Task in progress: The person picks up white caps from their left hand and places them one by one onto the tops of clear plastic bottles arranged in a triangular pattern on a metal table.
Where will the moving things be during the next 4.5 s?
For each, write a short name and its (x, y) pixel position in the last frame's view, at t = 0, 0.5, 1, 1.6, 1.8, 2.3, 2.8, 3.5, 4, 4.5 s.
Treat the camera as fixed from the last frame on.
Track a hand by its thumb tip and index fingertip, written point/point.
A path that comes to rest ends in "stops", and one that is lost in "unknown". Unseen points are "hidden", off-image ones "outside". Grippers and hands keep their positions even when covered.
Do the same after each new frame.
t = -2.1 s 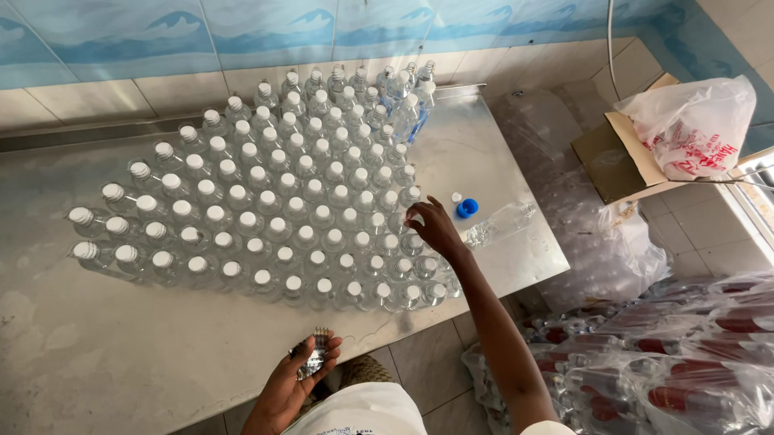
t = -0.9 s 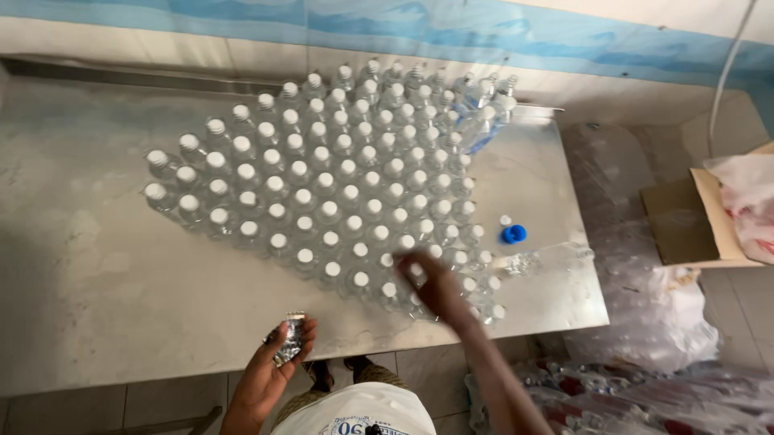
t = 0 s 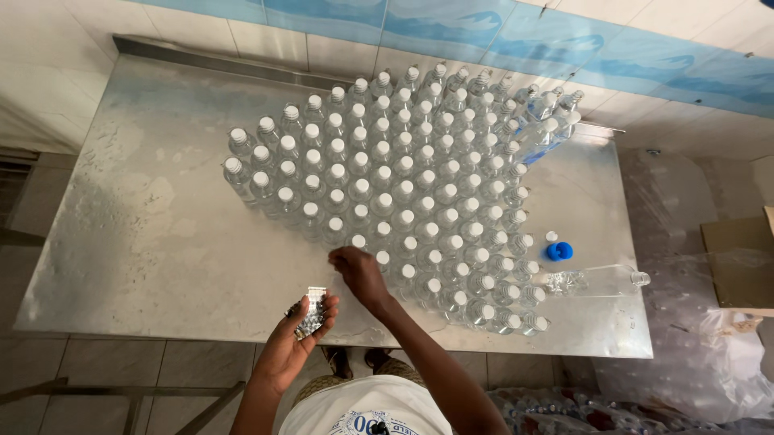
stack of shiny plastic neck seals: (311, 314) (366, 315) (426, 296) (420, 291) (424, 291) (438, 286) (459, 278) (458, 268) (472, 254) (455, 253)
clear plastic neck seal: hidden hidden (472, 250) (510, 204) (516, 205) (515, 203) (523, 199) hidden hidden hidden
clear plastic neck seal: hidden hidden hidden hidden hidden hidden hidden hidden (501, 226) (508, 187)
left hand: (307, 307)/(329, 302) (371, 303)/(390, 306) (430, 283)/(444, 290) (421, 281)/(433, 282) (425, 280)/(436, 281) (441, 274)/(452, 277) (467, 262)/(477, 269) (463, 260)/(475, 268) (474, 242)/(485, 250) (461, 246)/(467, 248)
right hand: (332, 268)/(331, 262) (382, 304)/(377, 287) (461, 270)/(458, 255) (510, 211)/(500, 204) (505, 217)/(504, 213) (502, 226)/(497, 204) (479, 264)/(471, 248) (497, 232)/(494, 212) (491, 239)/(482, 222) (504, 207)/(502, 197)

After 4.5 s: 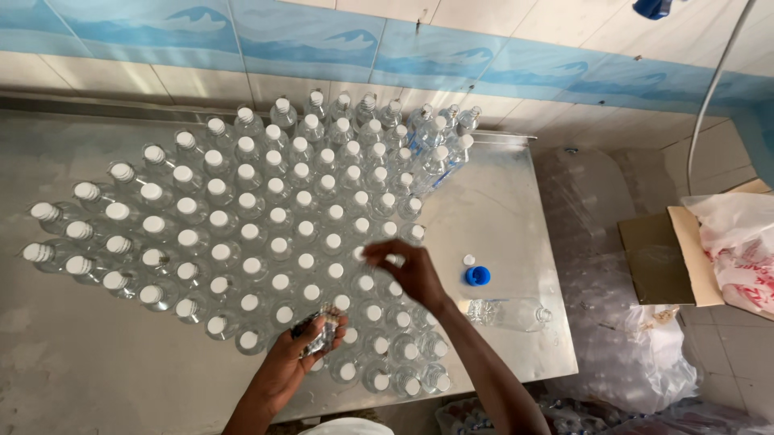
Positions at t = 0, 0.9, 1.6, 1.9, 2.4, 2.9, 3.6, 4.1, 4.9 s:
stack of shiny plastic neck seals: (319, 334) (302, 344) (316, 338) (327, 327) (328, 320) (324, 319) (294, 338) (291, 338) (315, 316)
clear plastic neck seal: (362, 257) (390, 226) (389, 228) (389, 228) (389, 228) hidden hidden hidden hidden
clear plastic neck seal: hidden hidden hidden hidden (341, 298) (371, 237) (385, 192) (395, 196) (386, 201)
left hand: (321, 328)/(339, 320) (302, 337)/(320, 330) (314, 332)/(333, 325) (331, 322)/(349, 323) (333, 317)/(347, 312) (329, 316)/(347, 308) (298, 330)/(315, 323) (295, 332)/(313, 324) (320, 304)/(344, 302)
right hand: (372, 271)/(367, 260) (396, 238)/(387, 226) (385, 250)/(380, 226) (341, 333)/(325, 295) (343, 317)/(330, 294) (376, 248)/(373, 231) (391, 195)/(386, 183) (390, 213)/(393, 201) (335, 299)/(319, 278)

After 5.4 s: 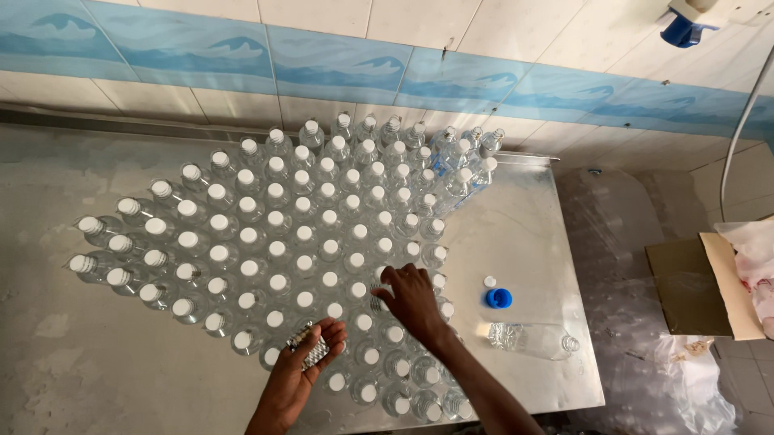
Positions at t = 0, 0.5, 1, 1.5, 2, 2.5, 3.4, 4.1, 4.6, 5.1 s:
stack of shiny plastic neck seals: (312, 348) (324, 347) (326, 353) (327, 357) (292, 366) (295, 363) (307, 351) (343, 335) (341, 342) (331, 348)
clear plastic neck seal: (380, 297) (377, 304) (366, 325) (398, 262) (399, 189) (408, 194) hidden hidden hidden hidden
clear plastic neck seal: hidden hidden hidden hidden hidden hidden hidden hidden (349, 320) (398, 188)
left hand: (317, 336)/(333, 328) (332, 337)/(351, 327) (335, 345)/(352, 327) (329, 349)/(347, 332) (292, 352)/(308, 337) (296, 350)/(310, 336) (308, 341)/(324, 326) (336, 315)/(369, 318) (344, 331)/(369, 326) (328, 335)/(357, 332)
right hand: (374, 297)/(385, 292) (378, 302)/(385, 286) (384, 320)/(375, 296) (394, 276)/(404, 258) (400, 186)/(397, 175) (405, 205)/(396, 194) (386, 234)/(398, 188) (351, 326)/(345, 315) (352, 329)/(348, 314) (401, 191)/(401, 185)

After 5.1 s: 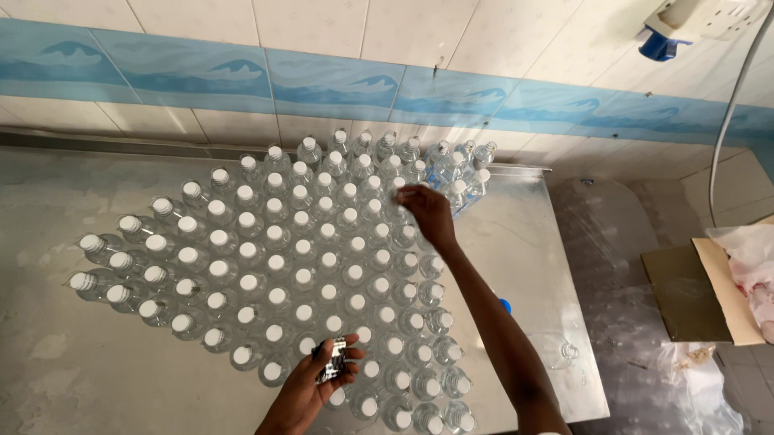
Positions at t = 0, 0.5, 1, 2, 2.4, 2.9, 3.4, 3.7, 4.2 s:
stack of shiny plastic neck seals: (331, 361) (314, 371) (315, 372) (348, 332) (350, 330) (318, 359) (309, 366) (313, 364) (335, 327)
clear plastic neck seal: (395, 202) (404, 183) (405, 185) hidden hidden hidden hidden hidden hidden
clear plastic neck seal: hidden hidden hidden hidden (362, 305) (399, 161) (403, 161) (398, 160) hidden
left hand: (328, 347)/(357, 345) (307, 359)/(334, 355) (310, 360)/(335, 356) (342, 316)/(367, 320) (351, 317)/(374, 318) (313, 344)/(336, 341) (302, 355)/(325, 350) (305, 353)/(328, 348) (328, 317)/(354, 315)
right hand: (398, 205)/(398, 199) (399, 179)/(398, 177) (394, 194)/(397, 185) (353, 321)/(343, 296) (360, 310)/(352, 295) (397, 159)/(400, 153) (396, 163)/(391, 154) (389, 175)/(390, 150) (351, 315)/(336, 294)

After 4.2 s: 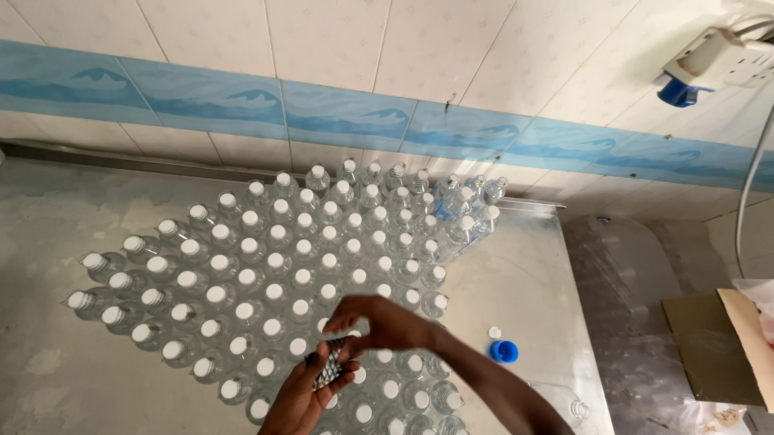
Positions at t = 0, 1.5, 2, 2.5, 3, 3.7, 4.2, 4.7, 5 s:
stack of shiny plastic neck seals: (329, 364) (289, 409) (291, 407) (293, 402) (317, 382) (245, 374) (202, 388) (200, 396) (201, 397)
clear plastic neck seal: hidden hidden hidden hidden hidden (237, 351) (318, 166) (333, 174) (331, 177)
left hand: (322, 353)/(350, 351) (281, 400)/(310, 386) (283, 396)/(311, 385) (285, 389)/(311, 380) (314, 369)/(337, 365) (240, 358)/(273, 355) (194, 376)/(227, 369) (193, 382)/(226, 376) (193, 383)/(227, 378)
right hand: (344, 355)/(330, 331) (366, 198)/(363, 191) (365, 201)/(360, 190) (366, 208)/(360, 185) (322, 373)/(312, 362) (242, 344)/(232, 335) (311, 169)/(310, 158) (321, 194)/(326, 183) (323, 192)/(321, 180)

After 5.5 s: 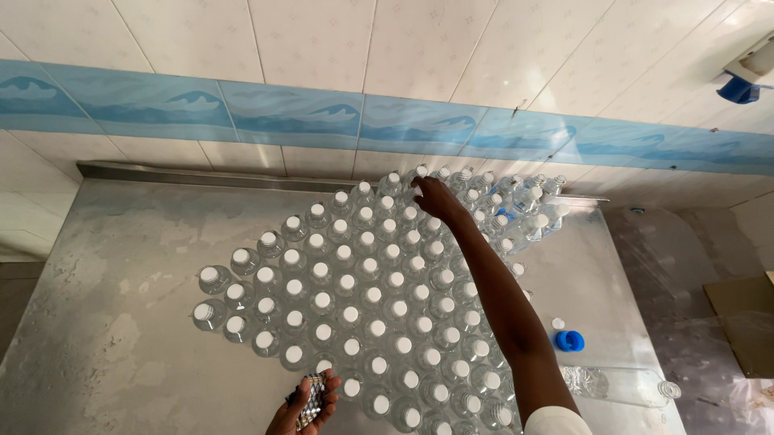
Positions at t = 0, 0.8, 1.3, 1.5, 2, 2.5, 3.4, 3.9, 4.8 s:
stack of shiny plastic neck seals: (311, 400) (333, 407) (308, 394) (301, 403) (300, 405) (296, 406) (296, 406) (312, 398) (303, 415)
clear plastic neck seal: hidden (346, 387) (355, 252) (382, 190) (390, 192) (390, 197) hidden hidden hidden
left hand: (305, 386)/(328, 379) (336, 393)/(359, 388) (305, 383)/(327, 373) (298, 389)/(320, 380) (295, 393)/(318, 385) (292, 394)/(314, 385) (292, 395)/(314, 384) (316, 389)/(337, 377) (299, 405)/(322, 395)
right hand: (411, 205)/(407, 190) (344, 390)/(338, 378) (362, 256)/(352, 254) (378, 192)/(374, 186) (389, 196)/(382, 191) (381, 213)/(378, 193) (389, 216)/(410, 181) (323, 394)/(308, 372) (328, 328)/(318, 324)

